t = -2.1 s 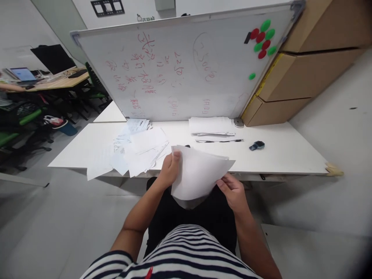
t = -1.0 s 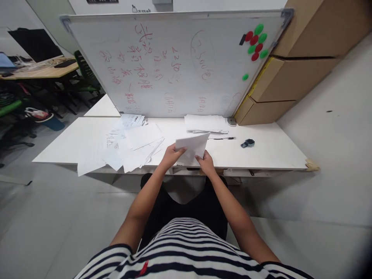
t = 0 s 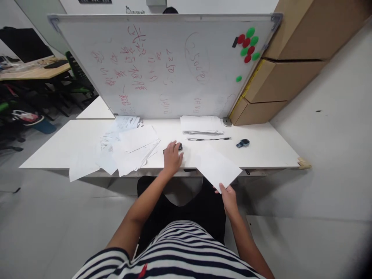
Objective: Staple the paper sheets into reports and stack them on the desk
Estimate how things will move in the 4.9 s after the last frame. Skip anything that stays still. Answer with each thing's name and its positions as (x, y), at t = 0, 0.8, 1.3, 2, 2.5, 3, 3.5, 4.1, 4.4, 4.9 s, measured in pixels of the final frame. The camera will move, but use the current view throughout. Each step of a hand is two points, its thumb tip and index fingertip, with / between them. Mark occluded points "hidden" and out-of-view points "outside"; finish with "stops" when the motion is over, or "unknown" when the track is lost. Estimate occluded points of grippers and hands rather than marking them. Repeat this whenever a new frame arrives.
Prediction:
set of white paper sheets: (219, 168) (200, 168) (198, 169) (199, 170) (199, 170) (220, 156) (211, 160) (212, 162) (209, 162) (210, 120)
black stapler: (176, 148) (178, 152) (179, 154) (182, 155) (182, 155) (181, 156) (177, 151) (177, 151) (177, 152) (181, 151)
left hand: (184, 154)/(179, 144) (180, 153)/(179, 150) (180, 154)/(181, 152) (188, 143)/(185, 139) (185, 140)/(183, 138) (179, 158)/(177, 152) (177, 155)/(174, 152) stops
right hand: (218, 182)/(217, 182) (212, 178)/(212, 181) (211, 177)/(212, 180) (212, 179)/(212, 181) (211, 179)/(211, 181) (237, 166)/(237, 165) (230, 168)/(229, 167) (230, 171)/(230, 174) (227, 170)/(228, 174) (221, 129)/(226, 133)

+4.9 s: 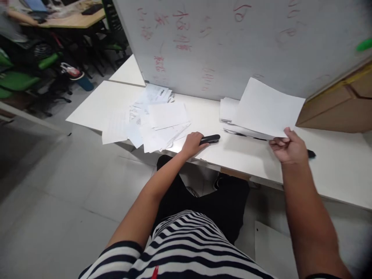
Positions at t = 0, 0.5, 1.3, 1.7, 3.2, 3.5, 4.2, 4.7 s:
set of white paper sheets: (269, 110) (243, 110) (249, 112) stops
set of white paper sheets: (167, 115) (167, 115) (167, 115) (167, 115) (166, 120) (166, 120) (164, 120) (175, 113)
left hand: (207, 143)/(203, 139) (207, 143)/(202, 139) (207, 145)/(202, 140) (206, 143)/(202, 141) (168, 126)/(159, 118) (170, 123)/(163, 121) (170, 115)/(161, 100) (169, 104)/(168, 111)
right hand: (280, 127)/(287, 134) (249, 121)/(259, 115) (239, 146)/(241, 141) (239, 147)/(241, 141) (239, 147)/(242, 142) (239, 147)/(241, 142) (242, 144)/(242, 140) (242, 145)/(242, 141)

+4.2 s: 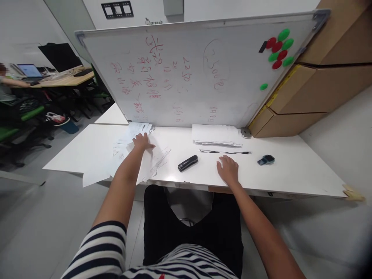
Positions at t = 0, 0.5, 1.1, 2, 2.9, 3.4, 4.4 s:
set of white paper sheets: (150, 151) (156, 146) (198, 164) (198, 168) (194, 179) (197, 177) (228, 194)
black stapler: (188, 163) (188, 163) (188, 163) (188, 163) (188, 163) (190, 164) (194, 166)
left hand: (154, 146)/(146, 135) (149, 139)/(149, 144) (183, 163)/(184, 162) (182, 167)/(186, 163) (187, 172)/(185, 160) (191, 184)/(189, 180) (194, 168)/(192, 163)
right hand: (219, 162)/(219, 158) (220, 162)/(219, 159) (215, 171)/(212, 165) (207, 173)/(205, 168) (209, 176)/(206, 168) (209, 196)/(207, 189) (241, 208)/(239, 203)

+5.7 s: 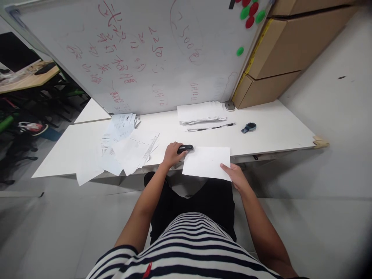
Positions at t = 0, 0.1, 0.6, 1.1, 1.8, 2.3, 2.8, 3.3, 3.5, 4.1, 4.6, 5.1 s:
set of white paper sheets: (207, 163) (207, 162) (206, 164) (208, 163) (205, 165) (223, 166) (216, 165) (211, 165) (209, 160) (198, 114) (201, 113) (201, 113)
left hand: (186, 152)/(184, 147) (186, 152)/(184, 147) (185, 142)/(183, 144) (195, 137)/(187, 131) (184, 144)/(184, 142) (184, 151)/(181, 146) (182, 150)/(181, 147) (181, 150)/(180, 146) (182, 151)/(180, 146) (184, 149)/(179, 146) (186, 151)/(182, 144) (152, 148)/(142, 143)
right hand: (220, 164)/(218, 164) (220, 164)/(218, 163) (221, 165)/(218, 163) (223, 162)/(222, 164) (222, 164)/(220, 163) (246, 165)/(240, 161) (235, 167)/(231, 164) (231, 167)/(229, 165) (229, 160)/(226, 159) (208, 106)/(215, 101) (202, 149)/(201, 144) (202, 149)/(201, 143)

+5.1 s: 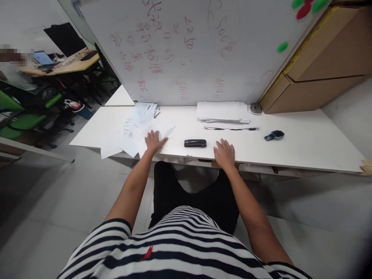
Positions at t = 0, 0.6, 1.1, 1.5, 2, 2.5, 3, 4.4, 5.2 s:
set of white paper sheets: (152, 136) (155, 133) (155, 129) (203, 147) (199, 156) (200, 143) (195, 142) (225, 161) (218, 163)
left hand: (167, 137)/(158, 131) (160, 134)/(159, 136) (156, 127)/(156, 130) (184, 138)/(181, 142) (198, 158)/(185, 132) (183, 142)/(185, 142) (185, 144)/(185, 141) (197, 146)/(194, 141) (198, 148)/(195, 142)
right hand: (216, 147)/(216, 141) (216, 147)/(216, 141) (215, 147)/(215, 142) (216, 158)/(212, 151) (217, 157)/(210, 153) (218, 144)/(226, 128) (209, 148)/(207, 147) (239, 175)/(238, 175) (234, 173)/(233, 169)

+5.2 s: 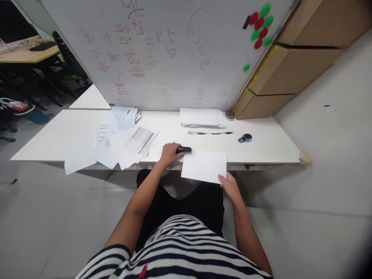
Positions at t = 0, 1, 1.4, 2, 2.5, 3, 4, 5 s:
set of white paper sheets: (205, 167) (206, 165) (204, 165) (204, 165) (209, 164) (233, 163) (208, 146) (197, 117)
left hand: (184, 153)/(181, 147) (192, 142)/(186, 138) (191, 142)/(188, 139) (190, 140)/(187, 138) (190, 140)/(186, 140) (190, 140)/(187, 140) (188, 138)/(187, 140) (190, 141)/(186, 139)
right hand: (219, 175)/(217, 171) (220, 172)/(219, 170) (218, 172)/(217, 170) (218, 173)/(216, 171) (225, 172)/(224, 173) (254, 173)/(253, 172) (226, 149)/(226, 148) (214, 142)/(218, 137)

